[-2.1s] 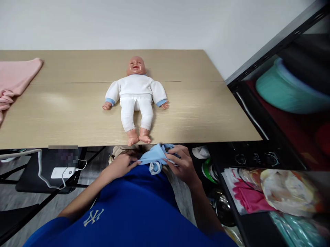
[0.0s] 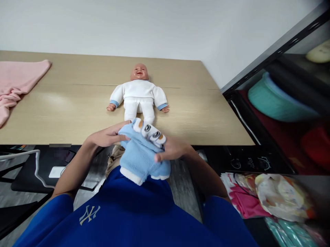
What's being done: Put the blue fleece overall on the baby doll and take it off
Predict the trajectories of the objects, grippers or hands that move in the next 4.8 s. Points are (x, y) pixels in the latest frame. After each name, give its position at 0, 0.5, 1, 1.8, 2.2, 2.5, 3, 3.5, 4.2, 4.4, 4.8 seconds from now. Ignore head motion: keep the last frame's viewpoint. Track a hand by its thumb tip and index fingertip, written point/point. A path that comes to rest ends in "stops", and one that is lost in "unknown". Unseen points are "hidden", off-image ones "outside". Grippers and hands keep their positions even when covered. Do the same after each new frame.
blue fleece overall: (143, 151) (140, 149) (139, 142) (139, 141) (141, 137) (141, 129) (141, 125) (144, 122) (152, 119) stops
left hand: (132, 144)/(136, 139) (128, 160)/(137, 150) (137, 142)/(134, 141) (131, 140)/(129, 135) (131, 134)/(125, 124) (129, 126)/(129, 122) (128, 117)/(125, 118) (145, 114)/(144, 110) (147, 116)/(145, 117) (153, 111)/(154, 114) (147, 120)/(147, 120)
right hand: (146, 155)/(133, 136) (144, 151)/(133, 141) (138, 142)/(136, 128) (138, 140)/(136, 128) (140, 134)/(137, 125) (141, 126)/(140, 121) (145, 122)/(143, 115) (150, 118)/(153, 112) (160, 107)/(154, 114) (163, 128)/(152, 124) (159, 115)/(156, 120)

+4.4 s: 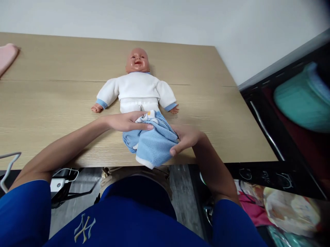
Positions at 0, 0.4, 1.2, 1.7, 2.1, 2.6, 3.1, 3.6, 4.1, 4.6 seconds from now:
blue fleece overall: (152, 139) (153, 137) (157, 147) (154, 146) (152, 143) (148, 134) (147, 133) (142, 129) (138, 119) (141, 111)
left hand: (156, 131)/(156, 129) (147, 146)/(147, 140) (149, 139)/(152, 132) (146, 145)/(152, 131) (148, 144)/(158, 128) (151, 142)/(144, 135) (150, 135)/(141, 122) (125, 125)/(124, 120) (123, 105)/(120, 104) (128, 97)/(122, 98)
right hand: (169, 156)/(153, 142) (164, 136)/(158, 136) (161, 152)/(164, 150) (164, 148)/(164, 144) (157, 148)/(163, 141) (160, 137)/(159, 130) (160, 116)/(161, 119) (159, 114)/(161, 118) (150, 109)/(153, 106) (156, 89)/(159, 96)

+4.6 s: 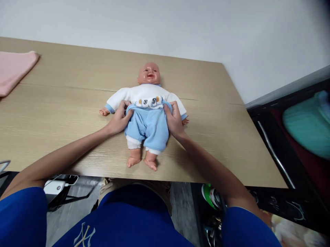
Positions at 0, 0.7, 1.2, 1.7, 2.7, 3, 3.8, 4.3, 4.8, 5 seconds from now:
left hand: (136, 109)/(130, 109) (134, 105)/(130, 106) (135, 101)/(130, 104) (129, 98)/(127, 102) (129, 102)/(129, 105) unknown
right hand: (164, 104)/(166, 110) (166, 109)/(168, 113) (163, 102)/(166, 107) (166, 106)/(164, 105) (169, 108)/(169, 109) (170, 111)/(173, 109) (131, 173)/(124, 148) (132, 170)/(119, 155) (128, 166)/(118, 172) (130, 172)/(116, 176)

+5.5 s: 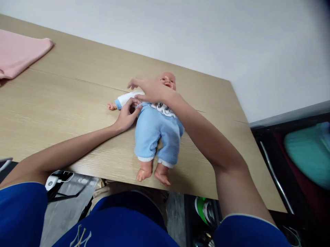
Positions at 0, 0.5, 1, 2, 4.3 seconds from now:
left hand: (144, 105)/(140, 106) (140, 104)/(139, 104) (133, 108)/(134, 104) (132, 93)/(130, 96) unknown
right hand: (136, 96)/(128, 91) (135, 100)/(130, 97) (147, 94)/(143, 89) (148, 96)/(150, 99) (158, 95)/(161, 96)

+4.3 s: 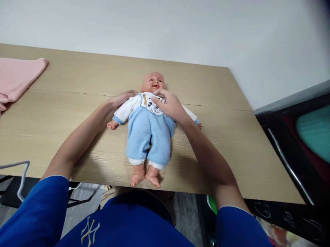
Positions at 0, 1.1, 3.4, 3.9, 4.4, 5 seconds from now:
right hand: (147, 97)/(151, 98) (182, 115)/(183, 110) unknown

